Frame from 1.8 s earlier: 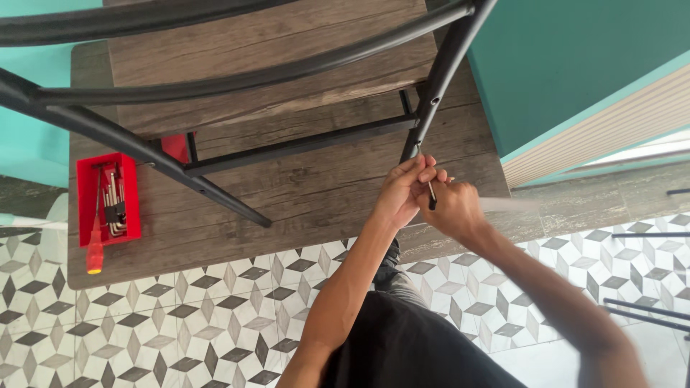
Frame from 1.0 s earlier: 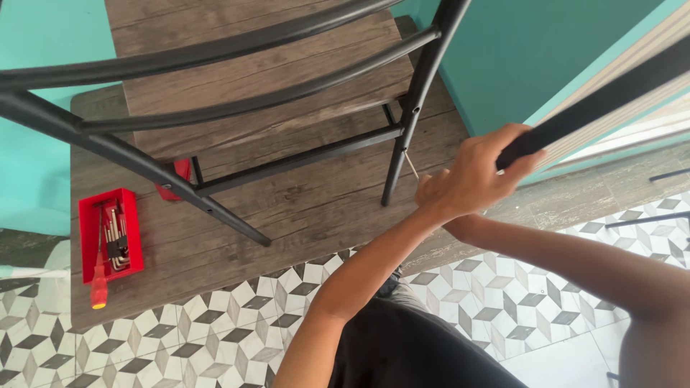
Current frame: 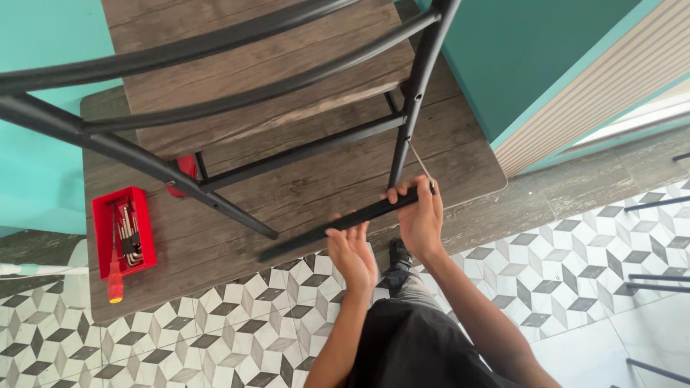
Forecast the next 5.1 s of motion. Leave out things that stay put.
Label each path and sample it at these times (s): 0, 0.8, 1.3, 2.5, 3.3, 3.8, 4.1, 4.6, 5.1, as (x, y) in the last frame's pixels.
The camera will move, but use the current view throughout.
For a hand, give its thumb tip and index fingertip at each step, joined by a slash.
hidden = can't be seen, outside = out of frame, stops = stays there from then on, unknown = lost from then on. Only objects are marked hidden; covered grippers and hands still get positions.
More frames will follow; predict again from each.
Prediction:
silver hex key: (419, 161) (419, 161) hidden (416, 154) (435, 162) (442, 167) (435, 165) (423, 173) (427, 172)
flat black metal bar: (347, 222) (479, 198) (544, 157) (447, 162) (412, 145) (421, 142) (418, 147) stops
left hand: (329, 232)/(341, 214) (425, 184)/(428, 178) (478, 137)/(468, 125) (410, 164)/(416, 166) (427, 161)/(431, 156) (431, 157)/(438, 158) (428, 159)/(431, 158) (416, 168)/(422, 164) (426, 166)/(424, 160)
right hand: (425, 183)/(415, 183) (419, 200)/(418, 184) (436, 196)/(426, 181) (435, 89)/(435, 97) (409, 108)/(415, 99) (419, 104)/(409, 118) (452, 178)/(434, 196) (423, 197)/(413, 202) (435, 201)/(427, 201)

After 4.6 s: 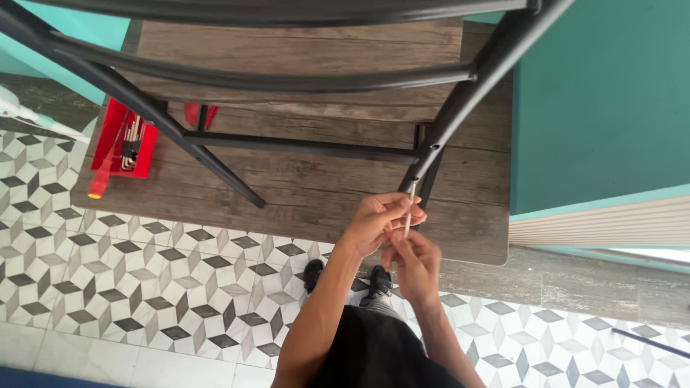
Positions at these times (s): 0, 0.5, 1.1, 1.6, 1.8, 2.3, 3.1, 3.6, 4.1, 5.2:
right hand: (400, 234)/(388, 234) (410, 243)/(403, 239) (402, 242)/(404, 240) (403, 234)/(408, 234) (410, 241)/(392, 234) (403, 239)/(408, 220) (401, 235)/(400, 236) (402, 234)/(404, 239) (410, 234)/(396, 237) (407, 228)/(400, 230)

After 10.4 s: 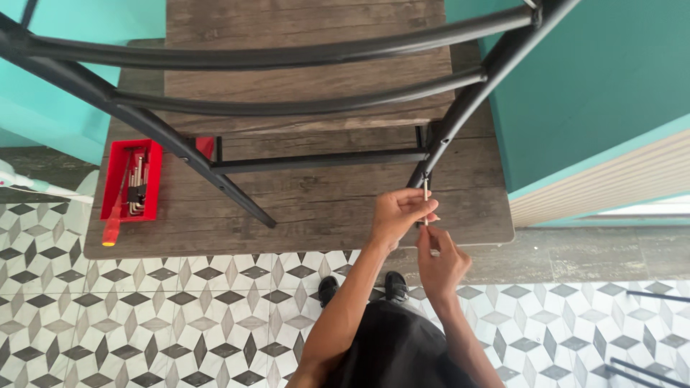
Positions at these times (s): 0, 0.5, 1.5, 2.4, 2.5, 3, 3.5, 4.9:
right hand: (424, 229)/(427, 230) (432, 231)/(418, 227) (425, 227)/(430, 236) (429, 232)/(426, 224) (440, 228)/(421, 231) (428, 226)/(429, 225) (430, 227)/(416, 224) (434, 226)/(417, 236)

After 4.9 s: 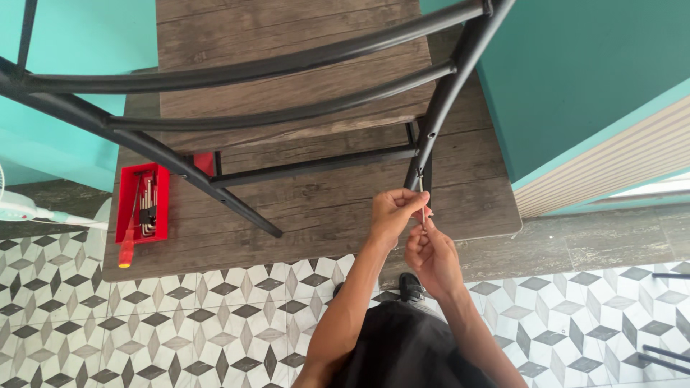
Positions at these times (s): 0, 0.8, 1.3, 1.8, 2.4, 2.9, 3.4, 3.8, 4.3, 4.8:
right hand: (433, 224)/(417, 235) (439, 227)/(419, 236) (424, 227)/(430, 232) (428, 225)/(416, 228) (440, 226)/(423, 230) (424, 224)/(431, 230) (421, 227)/(416, 225) (428, 228)/(432, 216) (433, 227)/(433, 230) (422, 220)/(435, 198)

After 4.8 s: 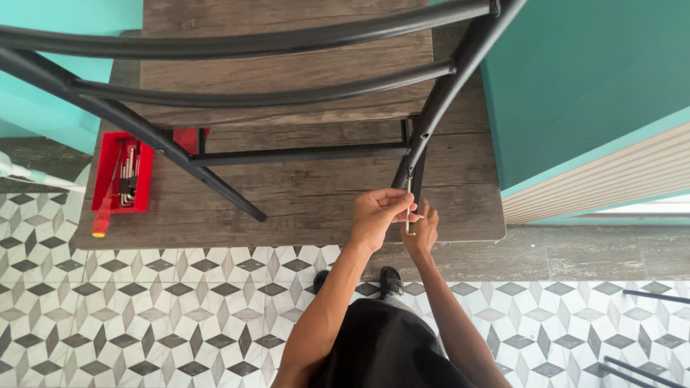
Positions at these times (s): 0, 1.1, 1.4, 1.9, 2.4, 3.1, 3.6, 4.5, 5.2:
flat black metal bar: (418, 172) (462, 146) stops
left hand: (408, 197)/(410, 194) (415, 199)/(417, 196) (412, 195)/(417, 194) (420, 205)/(419, 199) (414, 201)/(419, 199) (412, 200)/(418, 199) (418, 197)/(418, 193) (410, 188)/(413, 180) (401, 177)/(412, 182)
right hand: (407, 219)/(423, 198) (438, 215)/(411, 221) (426, 224)/(419, 233) (415, 228)/(418, 221) (416, 233)/(414, 233) (402, 232)/(395, 228) (410, 233)/(412, 223) (410, 232)/(411, 236) (402, 237)/(406, 239)

